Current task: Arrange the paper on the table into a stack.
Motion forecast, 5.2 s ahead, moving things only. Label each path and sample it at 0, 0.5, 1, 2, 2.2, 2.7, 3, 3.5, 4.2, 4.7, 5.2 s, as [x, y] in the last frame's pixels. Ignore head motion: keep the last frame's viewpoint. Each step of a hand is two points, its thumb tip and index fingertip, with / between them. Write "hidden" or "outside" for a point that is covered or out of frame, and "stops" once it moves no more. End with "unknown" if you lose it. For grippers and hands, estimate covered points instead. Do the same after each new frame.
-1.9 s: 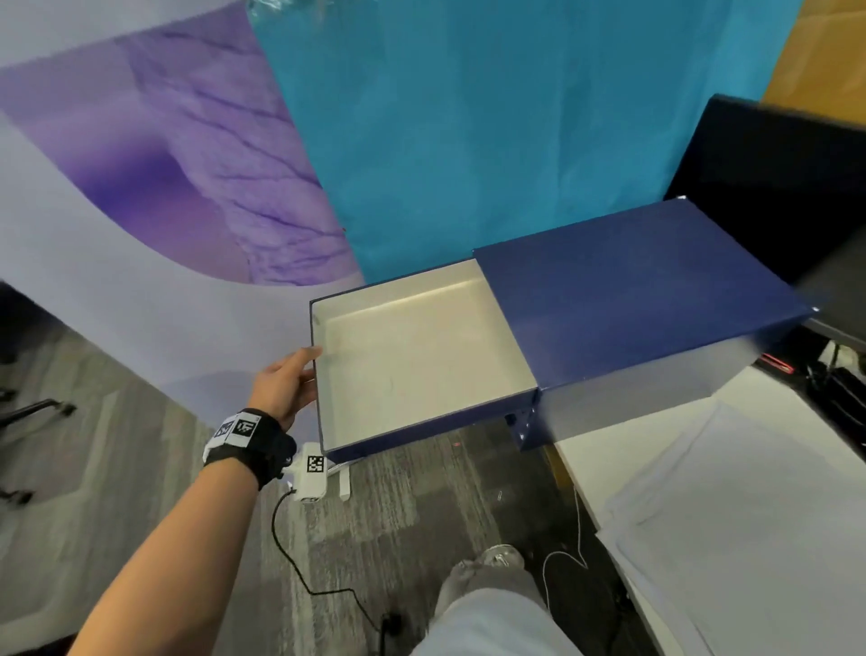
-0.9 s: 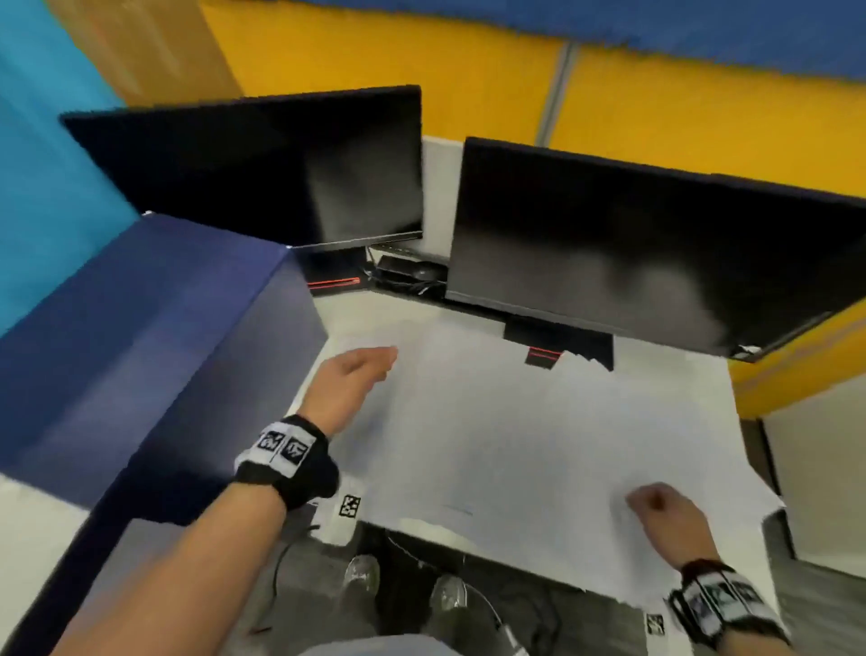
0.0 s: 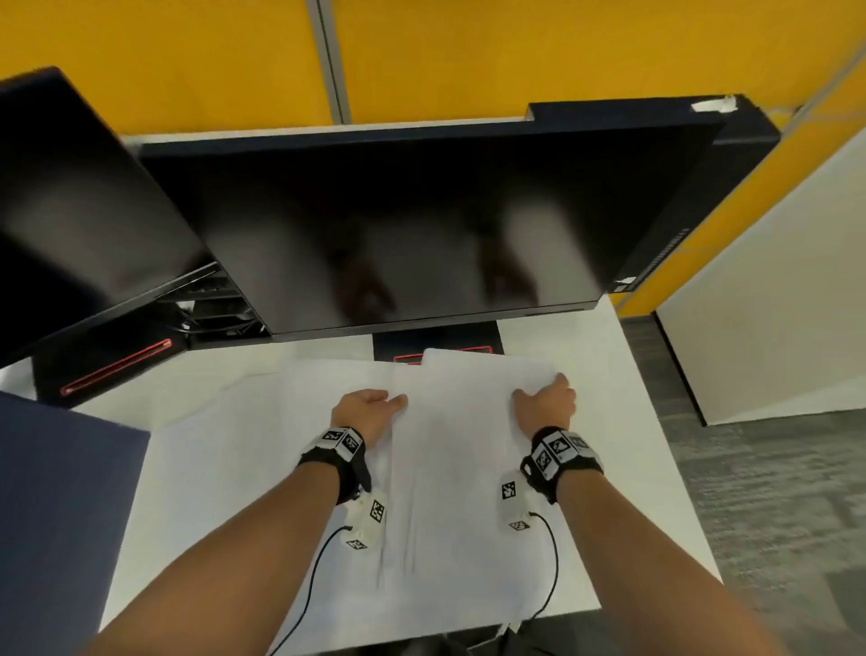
stack of white paper: [426, 487] [405, 487] [394, 487] [367, 501] [367, 501] [360, 513] [357, 512] [348, 504] [339, 514] [349, 516] [352, 517]
left hand: [406, 395]/[389, 393] [402, 453]/[397, 473] [345, 488]/[341, 490] [346, 473]/[353, 485] [336, 494]/[332, 504] [268, 470]/[220, 463] [305, 452]/[284, 462] [309, 415]/[316, 438] [322, 580]/[306, 618] [223, 478]/[198, 482] [274, 451]/[274, 462]
right hand: [518, 392]/[560, 380] [505, 450]/[519, 437] [519, 510]/[548, 493] [452, 476]/[480, 458] [492, 482]/[510, 474] [489, 455]/[523, 446] [438, 432]/[459, 423] [430, 393]/[459, 383] [452, 535]/[477, 509] [438, 461]/[474, 447] [442, 426]/[464, 429]

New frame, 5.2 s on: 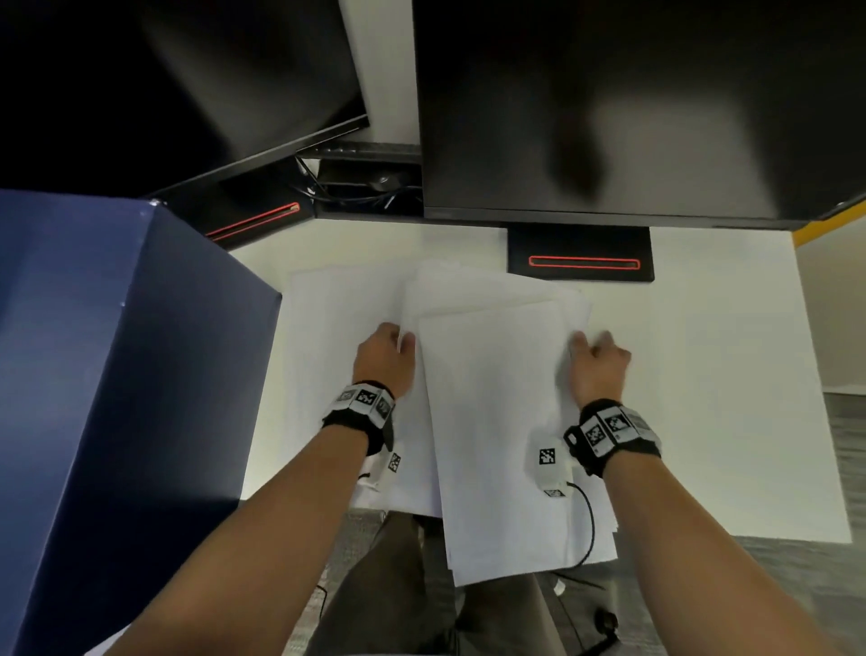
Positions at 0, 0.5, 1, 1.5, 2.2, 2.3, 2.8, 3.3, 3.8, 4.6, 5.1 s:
left hand: [407, 331]/[402, 342] [414, 401]/[409, 422] [435, 444]/[430, 474] [368, 341]/[336, 348] [422, 376]/[419, 387] [413, 373]/[401, 379] [393, 393]/[372, 387] [404, 323]/[403, 342] [386, 395]/[370, 393] [377, 376]/[376, 405] [377, 278]/[379, 295]
right hand: [579, 336]/[594, 343] [586, 407]/[594, 406] [582, 460]/[581, 457] [560, 331]/[585, 337] [557, 398]/[577, 388] [567, 396]/[588, 388] [576, 430]/[605, 435] [557, 317]/[557, 329] [549, 405]/[559, 419] [563, 403]/[575, 438] [563, 300]/[558, 316]

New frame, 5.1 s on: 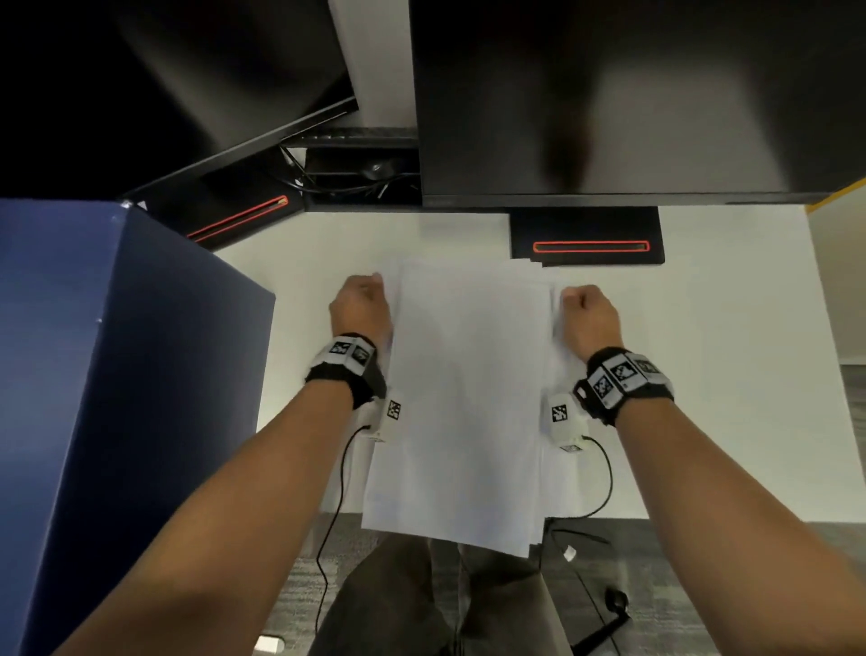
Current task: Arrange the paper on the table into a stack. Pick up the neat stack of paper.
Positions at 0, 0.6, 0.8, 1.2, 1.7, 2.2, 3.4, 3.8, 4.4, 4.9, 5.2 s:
stack of white paper: [468, 396] [456, 391] [470, 405] [476, 380] [521, 282] [524, 320] [538, 346] [522, 314] [536, 287] [546, 331] [543, 330]
left hand: [375, 273]/[378, 290] [398, 300]/[374, 312] [446, 372]/[410, 363] [403, 396]/[407, 357] [403, 310]/[393, 303] [434, 308]/[405, 265] [423, 243]/[412, 247] [448, 308]/[425, 289] [436, 283]/[408, 238] [430, 208]/[415, 213] [474, 253]/[428, 212]
right hand: [572, 288]/[566, 304] [558, 336]/[590, 336] [496, 379]/[538, 369] [548, 381]/[547, 336] [618, 330]/[661, 321] [603, 328]/[644, 303] [721, 204]/[685, 267] [584, 326]/[612, 289] [629, 298]/[650, 277] [717, 200]/[700, 228] [714, 197]/[720, 201]

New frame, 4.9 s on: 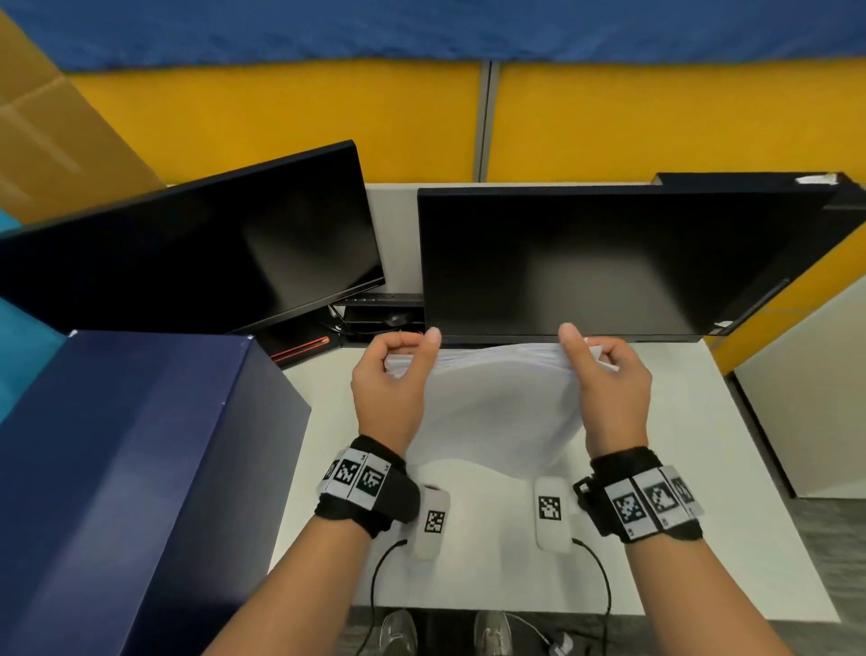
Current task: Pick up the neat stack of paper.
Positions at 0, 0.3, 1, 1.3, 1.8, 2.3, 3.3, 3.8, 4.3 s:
stack of white paper: [495, 404] [494, 405] [480, 349] [510, 386] [501, 422] [500, 414] [498, 406] [504, 388] [501, 410]
left hand: [428, 337]/[421, 339] [452, 359]/[428, 339] [364, 327]/[362, 324] [394, 418]/[392, 380] [426, 430]/[416, 410] [422, 414]/[415, 405] [420, 421]/[389, 364] [418, 393]/[410, 379] [425, 419]/[415, 392]
right hand: [571, 333]/[575, 349] [570, 332]/[581, 335] [581, 409]/[569, 383] [594, 408]/[605, 368] [569, 444]/[579, 424] [567, 430]/[575, 416] [575, 429]/[596, 387] [577, 409]/[594, 405] [572, 431]/[584, 408]

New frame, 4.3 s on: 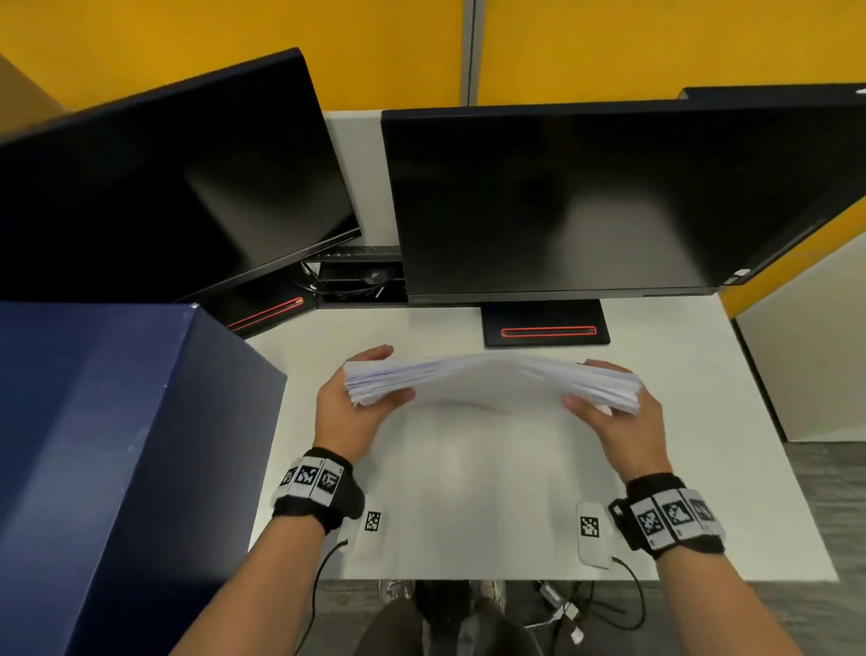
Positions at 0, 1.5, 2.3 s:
left hand: [405, 393]/[394, 362] [505, 320]/[490, 286] [445, 402]/[435, 397]
right hand: [571, 401]/[585, 375] [523, 362]/[518, 352] [535, 393]/[532, 386]

